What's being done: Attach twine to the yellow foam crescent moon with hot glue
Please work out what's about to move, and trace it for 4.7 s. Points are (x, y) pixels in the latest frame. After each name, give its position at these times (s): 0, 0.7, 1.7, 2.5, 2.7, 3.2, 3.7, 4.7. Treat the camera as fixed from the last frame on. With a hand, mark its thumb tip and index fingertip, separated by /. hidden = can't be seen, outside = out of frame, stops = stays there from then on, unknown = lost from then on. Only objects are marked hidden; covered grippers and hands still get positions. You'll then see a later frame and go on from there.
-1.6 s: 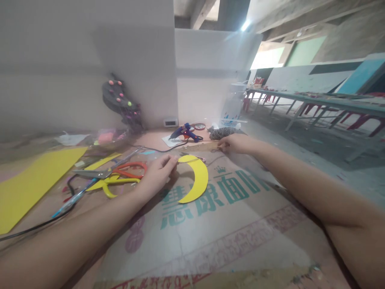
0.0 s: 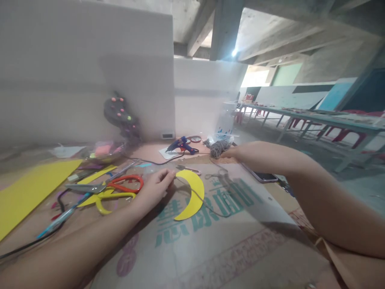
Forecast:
left hand: (177, 170)/(171, 184) (177, 173)/(173, 185) (178, 172)/(177, 178) (178, 174)/(179, 177) (179, 174)/(179, 179) (179, 175)/(181, 168) (179, 176)/(180, 174) (179, 173)/(179, 181)
right hand: (233, 155)/(226, 153) (188, 176)/(193, 182) stops

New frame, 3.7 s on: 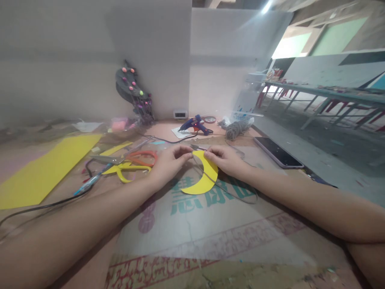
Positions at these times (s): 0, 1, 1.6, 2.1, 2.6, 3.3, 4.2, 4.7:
yellow foam crescent moon: (209, 174) (209, 173) (203, 179) (204, 184) stops
pink utility knife: (199, 149) (199, 149) (199, 149) (199, 153) (206, 149) (201, 157) (200, 158) (203, 153)
left hand: (193, 154)/(194, 152) (193, 152)/(193, 160) (198, 159)/(193, 165) (200, 164)/(195, 171) (199, 164)/(196, 171) (200, 165)/(195, 173) (200, 165)/(196, 173) (200, 164)/(197, 170)
right hand: (203, 154)/(207, 161) (204, 153)/(207, 161) (203, 155)/(207, 167) (205, 155)/(199, 151) (209, 149)/(202, 141) (204, 160)/(199, 154) (205, 161)/(199, 156) (208, 153)/(199, 149)

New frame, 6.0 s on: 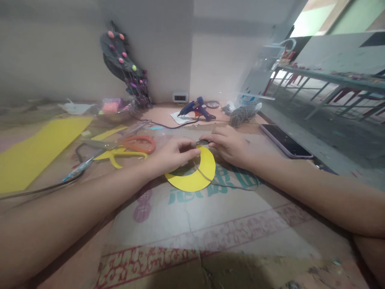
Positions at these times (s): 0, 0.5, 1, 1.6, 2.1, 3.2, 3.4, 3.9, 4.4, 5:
left hand: (202, 152)/(198, 159) (202, 152)/(198, 158) (202, 152)/(198, 158) (201, 150)/(197, 156) (201, 146)/(198, 150) (196, 140)/(195, 143) (196, 141)/(195, 144) (193, 140)/(197, 135) (195, 141)/(198, 140) (194, 140)/(197, 140)
right hand: (208, 144)/(200, 140) (208, 144)/(200, 141) (208, 144)/(200, 141) (208, 139)/(202, 132) (204, 148)/(212, 155) stops

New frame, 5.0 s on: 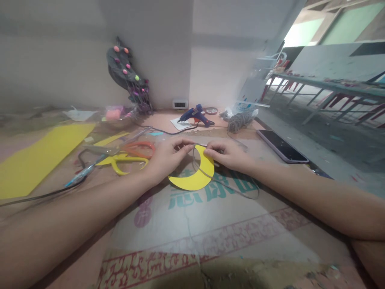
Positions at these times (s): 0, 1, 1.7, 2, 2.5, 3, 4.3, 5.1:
blue hot glue gun: (195, 115) (195, 115) (195, 115) (195, 115) (195, 115) (195, 115) (225, 124) (227, 139)
left hand: (193, 146)/(196, 146) (194, 147)/(196, 147) (195, 147)/(195, 145) (195, 144)/(194, 153) (195, 145)/(189, 156) (195, 145)/(191, 157) (195, 147)/(191, 157) (191, 144)/(189, 153)
right hand: (204, 151)/(212, 159) (204, 152)/(211, 159) (204, 150)/(211, 159) (204, 151)/(210, 159) (209, 140)/(206, 143) (216, 133)/(210, 120) (220, 136)/(213, 135) (218, 147)/(218, 150)

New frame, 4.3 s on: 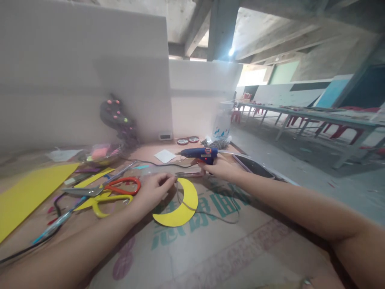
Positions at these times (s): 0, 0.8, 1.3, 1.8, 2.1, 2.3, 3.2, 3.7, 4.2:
yellow foam crescent moon: (189, 205) (188, 199) (186, 199) (184, 200) (183, 201) (183, 202) (187, 196) stops
blue hot glue gun: (201, 154) (204, 168) (202, 173) (199, 171) (198, 172) (198, 172) (202, 170) stops
right hand: (199, 165)/(193, 164) (197, 176)/(198, 177) (198, 178)/(200, 180) (194, 179)/(195, 180) (194, 179)/(199, 185) (194, 179)/(196, 181) (199, 173)/(203, 183) (198, 175)/(206, 184) (197, 177)/(199, 179)

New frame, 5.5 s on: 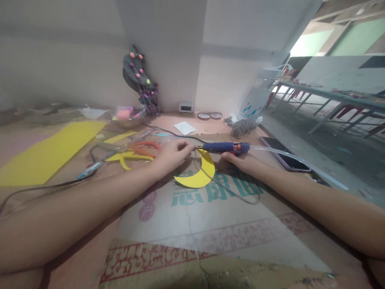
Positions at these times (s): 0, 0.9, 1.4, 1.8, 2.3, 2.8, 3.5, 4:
twine strand: (228, 190) (228, 191) (229, 192) (229, 192) (230, 190) (212, 169) (218, 151) (209, 150)
blue hot glue gun: (227, 148) (227, 147) (240, 113) (206, 116) (202, 119) stops
right hand: (220, 152)/(218, 154) (220, 151)/(221, 156) (234, 117)/(227, 132) (203, 120)/(205, 120) (211, 129)/(215, 129) (223, 177)/(217, 178) (224, 137)/(214, 128) (210, 150)/(209, 149)

